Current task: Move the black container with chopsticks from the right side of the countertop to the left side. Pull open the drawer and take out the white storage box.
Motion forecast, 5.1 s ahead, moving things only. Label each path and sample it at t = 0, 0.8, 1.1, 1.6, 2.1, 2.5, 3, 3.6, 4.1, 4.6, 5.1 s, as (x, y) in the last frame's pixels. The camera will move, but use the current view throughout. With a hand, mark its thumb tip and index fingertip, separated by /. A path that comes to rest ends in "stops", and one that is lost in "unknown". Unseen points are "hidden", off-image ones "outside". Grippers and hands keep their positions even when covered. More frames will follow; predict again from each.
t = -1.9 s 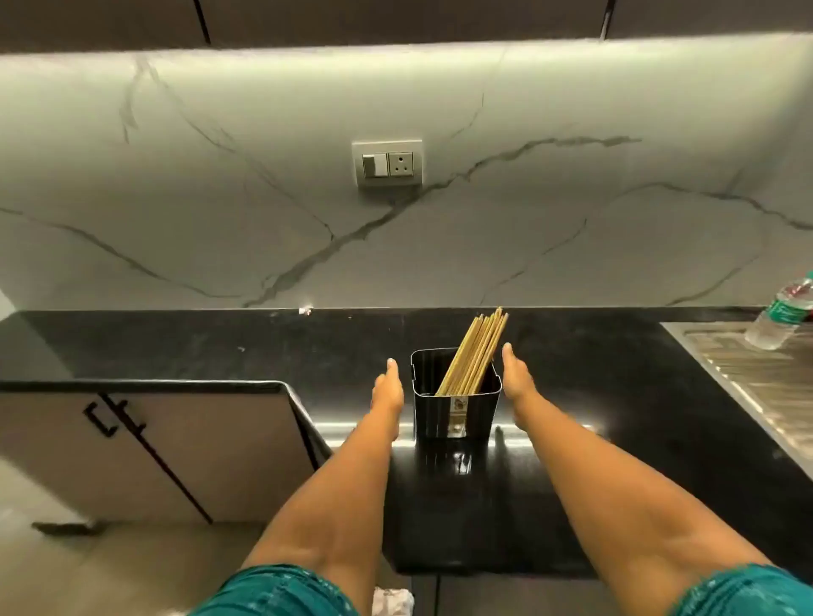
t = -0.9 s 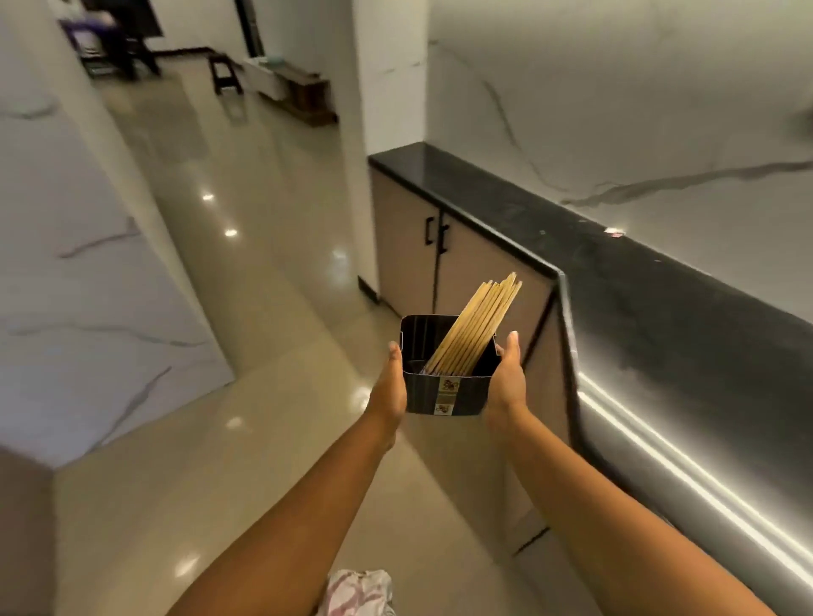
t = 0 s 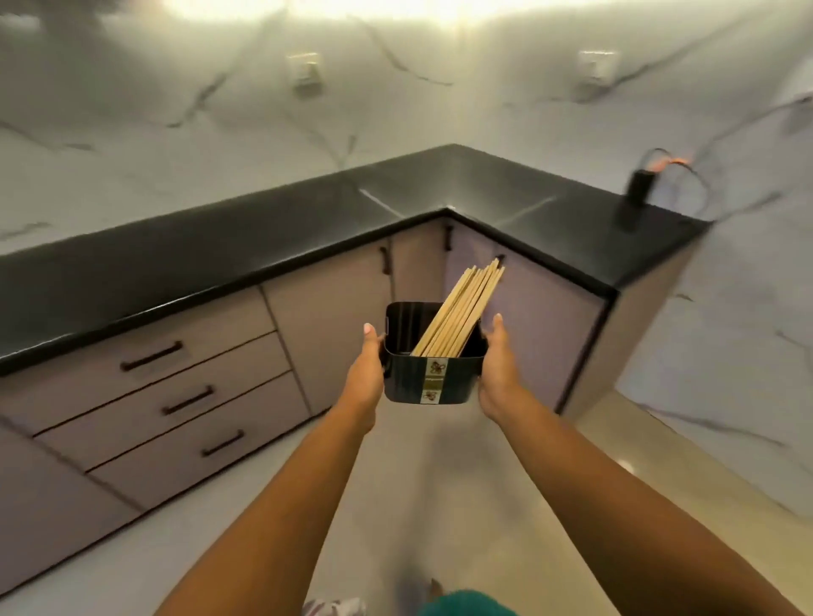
black container: (433, 359) (120, 287) (87, 260) stops
top drawer with black handle: (152, 356) (152, 356) (152, 356) (152, 356) (152, 356) (156, 367) (171, 399) (180, 448) (181, 441) stops
white slotted storage box: hidden hidden hidden hidden hidden hidden (130, 424) (130, 424) (130, 424) (130, 424) (169, 425)
left hand: (358, 326)/(379, 331) (57, 275)/(61, 287) (37, 255)/(36, 255) (43, 255)/(26, 262) (133, 341)/(138, 340) (149, 356)/(149, 362) (154, 439)/(164, 431) (143, 537)/(151, 527) (159, 525)/(161, 516) (75, 395)/(83, 396) (88, 449)/(95, 451)
right hand: (478, 313)/(444, 321) (134, 238)/(121, 252) (107, 230)/(110, 231) (111, 230)/(117, 237) (130, 333)/(132, 339) (158, 361)/(158, 355) (179, 436)/(178, 429) (204, 509)/(199, 503) (177, 507)/(183, 504) (115, 383)/(129, 382) (201, 395)/(224, 381)

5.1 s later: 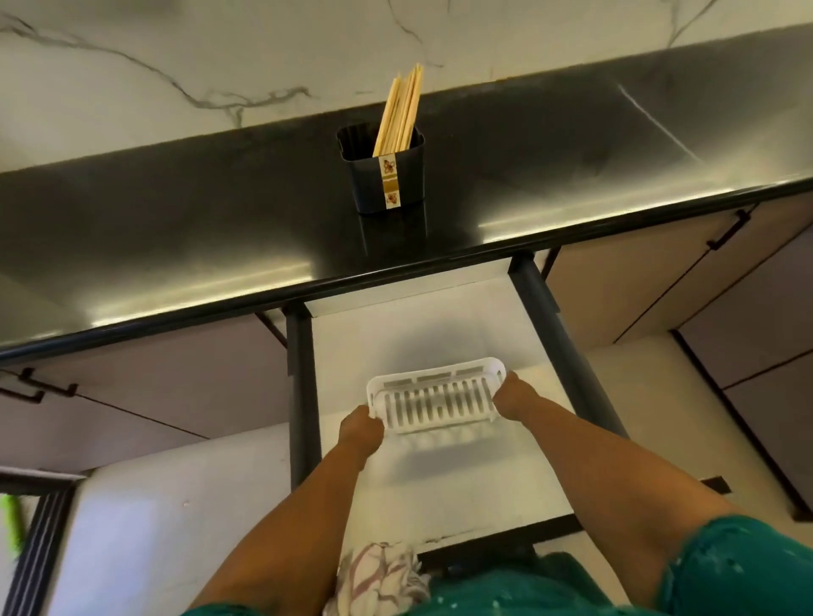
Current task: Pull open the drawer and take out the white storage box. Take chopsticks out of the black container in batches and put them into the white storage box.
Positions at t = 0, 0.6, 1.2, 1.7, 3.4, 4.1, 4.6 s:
black container: (384, 171) (384, 171) (384, 171) (391, 182) (392, 211) stops
bunch of wooden chopsticks: hidden hidden hidden (405, 112) (417, 367) (430, 405) (431, 405)
left hand: (380, 421)/(381, 420) (369, 317)/(345, 303) (384, 148)/(375, 123) (379, 177)/(383, 183) (369, 358)/(379, 356) (377, 409)/(381, 408) (378, 410)/(375, 409)
right hand: (496, 393)/(515, 374) (445, 285)/(461, 269) (401, 107)/(425, 111) (401, 119)/(404, 120) (457, 378)/(445, 356) (449, 391)/(441, 384) (436, 398)/(432, 397)

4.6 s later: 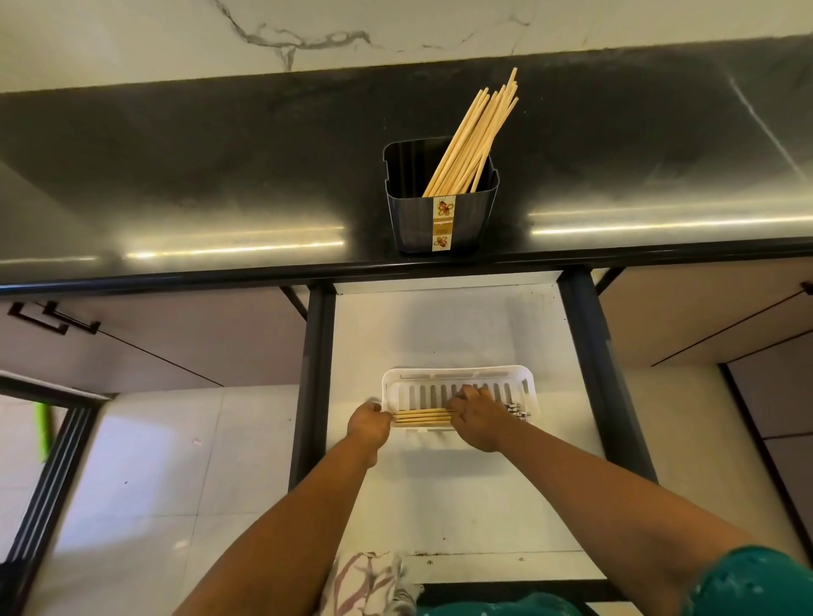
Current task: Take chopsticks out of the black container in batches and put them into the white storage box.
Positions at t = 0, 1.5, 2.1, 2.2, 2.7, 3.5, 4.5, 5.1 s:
bunch of wooden chopsticks: hidden (480, 122) (491, 26) (496, 118) (428, 355) (449, 404) (444, 408) (444, 410)
left hand: (390, 410)/(386, 407) (466, 183)/(449, 157) (494, 82)/(503, 52) (494, 134)/(512, 123) (427, 351)/(435, 356) (391, 411)/(389, 403) (392, 404)/(394, 398) (388, 405)/(388, 400)
right hand: (454, 410)/(449, 405) (486, 85)/(501, 96) outside (469, 4)/outside (458, 388)/(450, 354) (468, 407)/(473, 386) (467, 401)/(459, 400) (462, 393)/(450, 395)

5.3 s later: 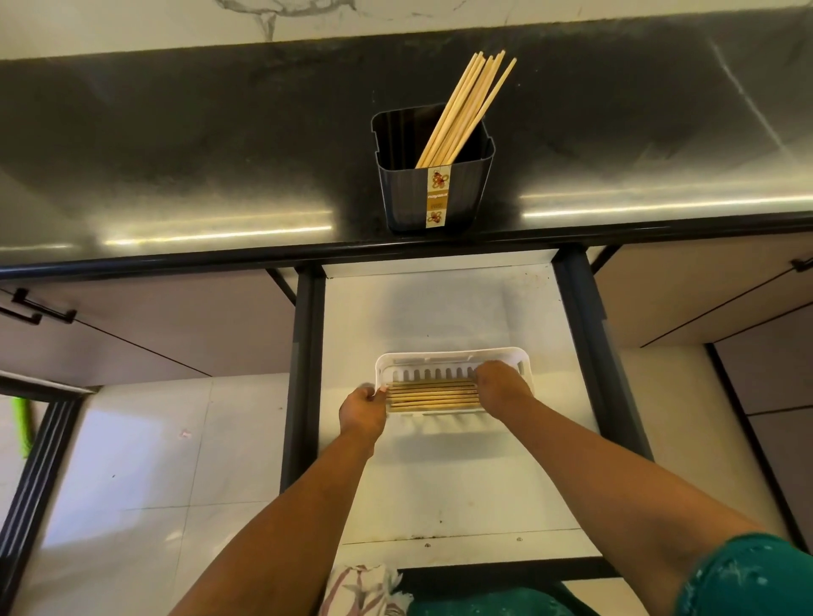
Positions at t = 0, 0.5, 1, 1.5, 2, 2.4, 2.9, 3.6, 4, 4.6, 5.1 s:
bunch of wooden chopsticks: hidden hidden hidden hidden hidden (467, 104) outside (412, 318) (444, 373) stops
left hand: (379, 390)/(375, 388) (384, 389)/(382, 388) (384, 387)/(375, 382) (390, 357)/(367, 332) (441, 106)/(438, 81) (450, 146)/(442, 145) (470, 89)/(429, 47) (434, 327)/(440, 325) (379, 365)/(381, 365) (387, 379)/(390, 371) (384, 380)/(381, 371)
right hand: (484, 380)/(480, 382) (485, 376)/(483, 370) (553, 388)/(541, 384) (533, 332)/(534, 325) (476, 87)/(489, 111) (462, 93)/(475, 108) outside (442, 356)/(442, 315) (479, 388)/(466, 369) (485, 375)/(473, 361) (450, 385)/(447, 383)

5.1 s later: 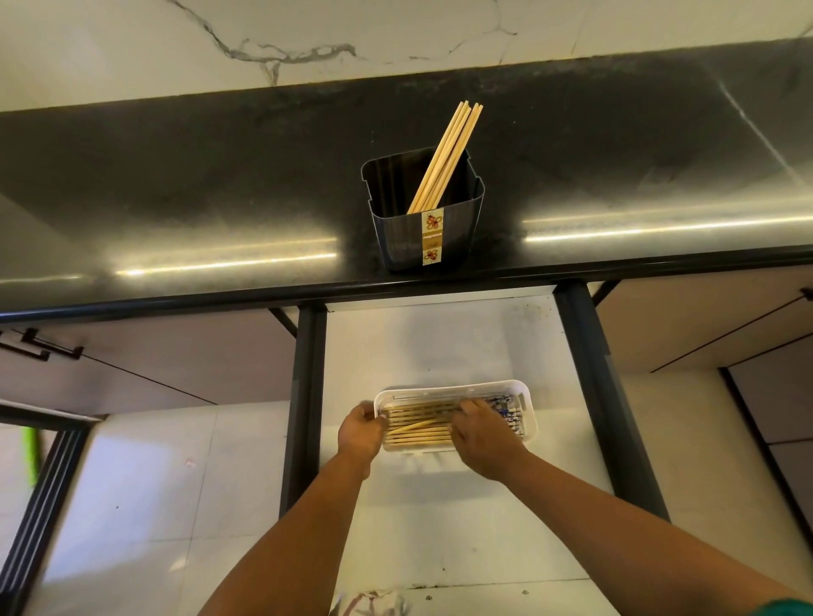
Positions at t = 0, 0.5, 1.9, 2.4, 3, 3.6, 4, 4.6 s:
bunch of wooden chopsticks: hidden hidden hidden (448, 159) (476, 70) (424, 305) (427, 406) (450, 430)
left hand: (384, 418)/(381, 408) (383, 415)/(383, 407) (419, 198)/(401, 161) (431, 210)/(428, 187) (444, 149)/(415, 99) (432, 291)/(443, 294) (422, 394)/(431, 400) (383, 424)/(383, 438)
right hand: (451, 424)/(448, 420) (443, 432)/(442, 412) (458, 159)/(477, 140) (452, 131)/(459, 137) outside (463, 251)/(451, 220) (467, 428)/(461, 409) (468, 426)/(476, 413)

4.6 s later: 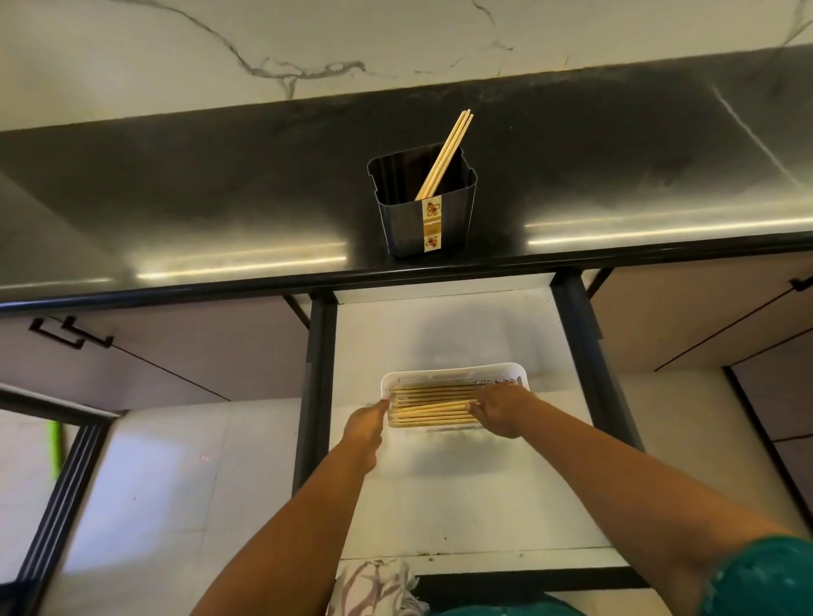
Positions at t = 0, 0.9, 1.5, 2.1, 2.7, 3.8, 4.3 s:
bunch of wooden chopsticks: (445, 156) (445, 156) (445, 156) (445, 156) (445, 156) (442, 146) (456, 74)
left hand: (389, 402)/(389, 414) (387, 414)/(393, 410) (388, 413)/(392, 411) (387, 402)/(383, 408) (394, 229)/(373, 205) (398, 164)/(395, 142) (426, 125)/(415, 110)
right hand: (468, 403)/(477, 394) (451, 413)/(451, 412) (544, 394)/(538, 392) (534, 387)/(538, 387) (497, 223)/(499, 222) (428, 144)/(437, 147) (444, 66)/(435, 53)

